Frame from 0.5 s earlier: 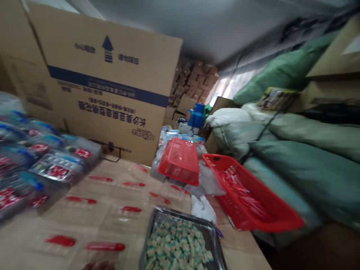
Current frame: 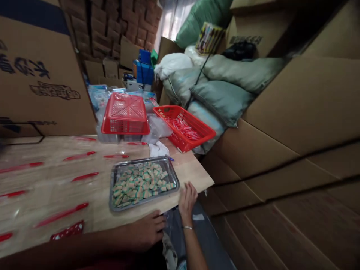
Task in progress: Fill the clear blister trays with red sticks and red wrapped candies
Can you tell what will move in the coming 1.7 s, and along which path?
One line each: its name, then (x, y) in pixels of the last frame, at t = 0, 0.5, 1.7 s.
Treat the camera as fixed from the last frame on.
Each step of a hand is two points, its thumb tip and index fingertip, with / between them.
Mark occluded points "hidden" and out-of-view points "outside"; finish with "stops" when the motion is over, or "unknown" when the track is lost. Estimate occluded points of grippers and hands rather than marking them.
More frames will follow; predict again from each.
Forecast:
left hand: (161, 244)/(162, 239) (179, 226)/(184, 223) (179, 223)/(185, 221)
right hand: (185, 189)/(184, 183) (185, 187)/(184, 181) (201, 220)/(199, 211)

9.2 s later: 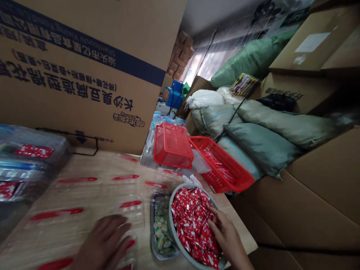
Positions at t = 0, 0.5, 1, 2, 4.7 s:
red wrapped candy packet: hidden (173, 201) (172, 193) (171, 182) (171, 182)
red wrapped candy packet: hidden (211, 227) (217, 230) hidden (156, 194)
left hand: (142, 235)/(146, 228) (170, 201)/(169, 206) (169, 179)/(170, 177) (165, 196)/(170, 192) (135, 168)/(136, 168)
right hand: (210, 220)/(206, 210) (217, 222)/(216, 220) (226, 225)/(228, 227) (197, 202)/(190, 196) (216, 218)/(210, 215)

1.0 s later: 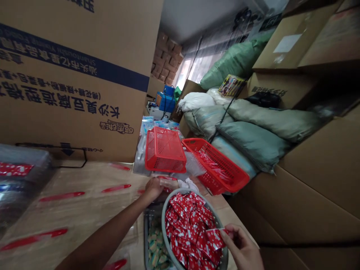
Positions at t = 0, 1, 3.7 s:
red wrapped candy packet: (166, 202) (166, 190) (166, 190)
red wrapped candy packet: (215, 238) hidden (150, 205)
left hand: (163, 186)/(163, 185) (157, 206)/(163, 201) (126, 178)/(127, 178)
right hand: (222, 233)/(226, 234) (191, 209)/(183, 204) (211, 225)/(205, 223)

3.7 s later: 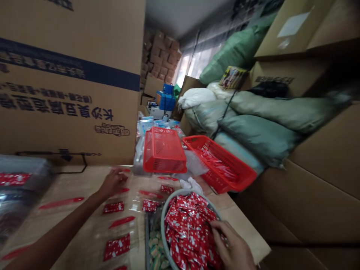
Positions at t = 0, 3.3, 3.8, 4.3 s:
left hand: (125, 180)/(126, 180) outside unknown
right hand: (213, 229)/(207, 226) outside (191, 219)/(183, 216) (203, 221)/(193, 215)

